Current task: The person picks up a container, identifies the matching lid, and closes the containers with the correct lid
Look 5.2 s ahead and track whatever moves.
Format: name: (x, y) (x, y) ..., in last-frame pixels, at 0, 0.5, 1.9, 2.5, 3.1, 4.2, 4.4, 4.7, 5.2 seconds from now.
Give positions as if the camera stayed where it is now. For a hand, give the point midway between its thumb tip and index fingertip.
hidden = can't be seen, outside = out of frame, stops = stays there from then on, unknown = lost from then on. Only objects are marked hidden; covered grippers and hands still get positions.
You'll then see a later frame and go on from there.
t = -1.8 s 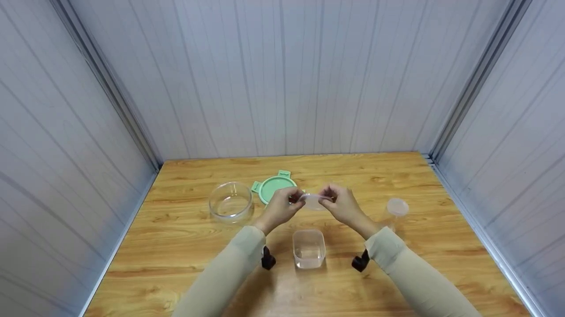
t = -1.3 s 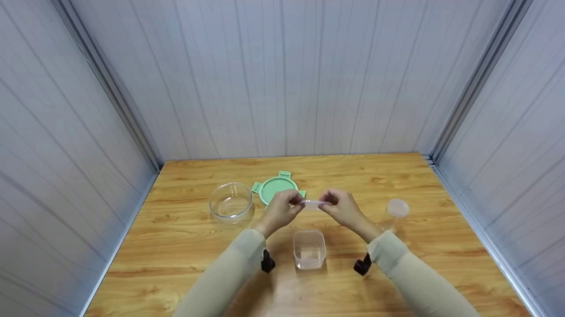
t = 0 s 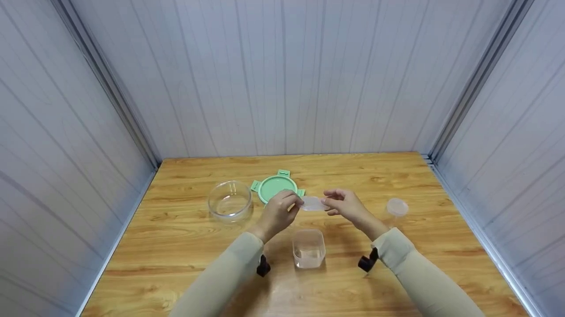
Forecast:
translucent square plastic lid: (313, 203) (313, 202) (314, 203) (313, 204) (312, 207) (310, 221) (310, 224) (309, 231) (310, 238)
left hand: (299, 203) (300, 202) (305, 203) (305, 206) (304, 210) (301, 222) (299, 225) (299, 232) (299, 239)
right hand: (320, 195) (319, 198) (322, 197) (322, 199) (320, 202) (315, 219) (315, 224) (315, 231) (314, 238)

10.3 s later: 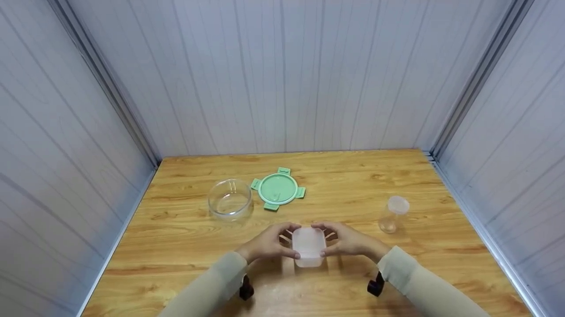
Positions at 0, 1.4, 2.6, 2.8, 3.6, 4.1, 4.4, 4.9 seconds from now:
left hand: (298, 239) (298, 226) (298, 227) (298, 227) (299, 222) (300, 228) (298, 237) (300, 245)
right hand: (314, 238) (312, 227) (313, 228) (313, 228) (312, 223) (315, 224) (316, 231) (316, 236)

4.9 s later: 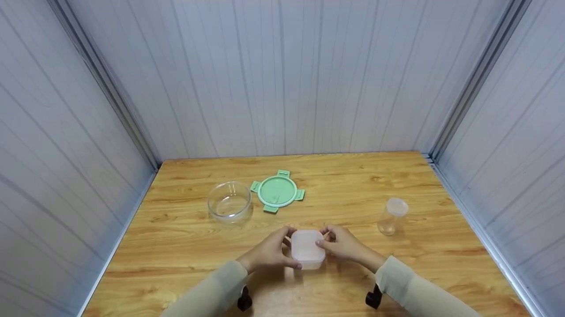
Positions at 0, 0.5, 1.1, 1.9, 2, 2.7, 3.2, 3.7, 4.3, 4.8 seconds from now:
translucent square plastic lid: (308, 245) (308, 243) (310, 231) (320, 211) (321, 210) (330, 206) (335, 206) stops
clear square plastic container: (308, 255) (308, 254) (310, 242) (320, 221) (322, 221) (330, 216) (334, 217) stops
left hand: (299, 247) (299, 245) (300, 231) (310, 214) (311, 213) (322, 209) (326, 210) stops
right hand: (315, 238) (315, 238) (317, 225) (328, 208) (330, 206) (341, 201) (345, 201) stops

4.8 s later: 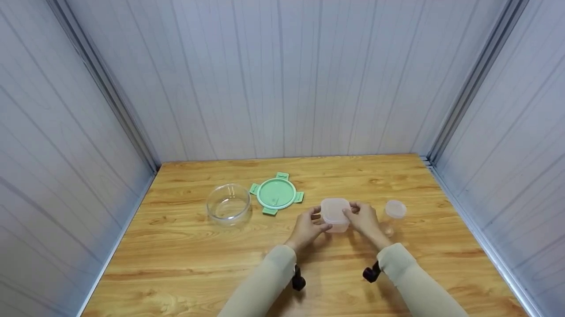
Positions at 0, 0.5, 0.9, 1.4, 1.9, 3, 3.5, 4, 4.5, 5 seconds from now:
left hand: (325, 214) (318, 214) (310, 214) (301, 211) (294, 210) (273, 207) (261, 202) (252, 201) (244, 202) (228, 203)

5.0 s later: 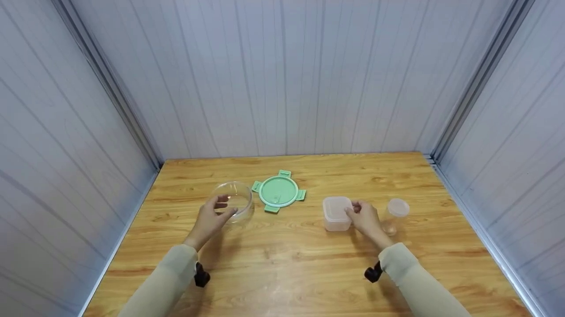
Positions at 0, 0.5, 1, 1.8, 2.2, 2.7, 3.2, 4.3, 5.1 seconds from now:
left hand: (230, 200) (216, 200) (209, 201) stops
right hand: (346, 206) (346, 205) (345, 205) (345, 205) (346, 206) (345, 206) (346, 202) (325, 186) (306, 190)

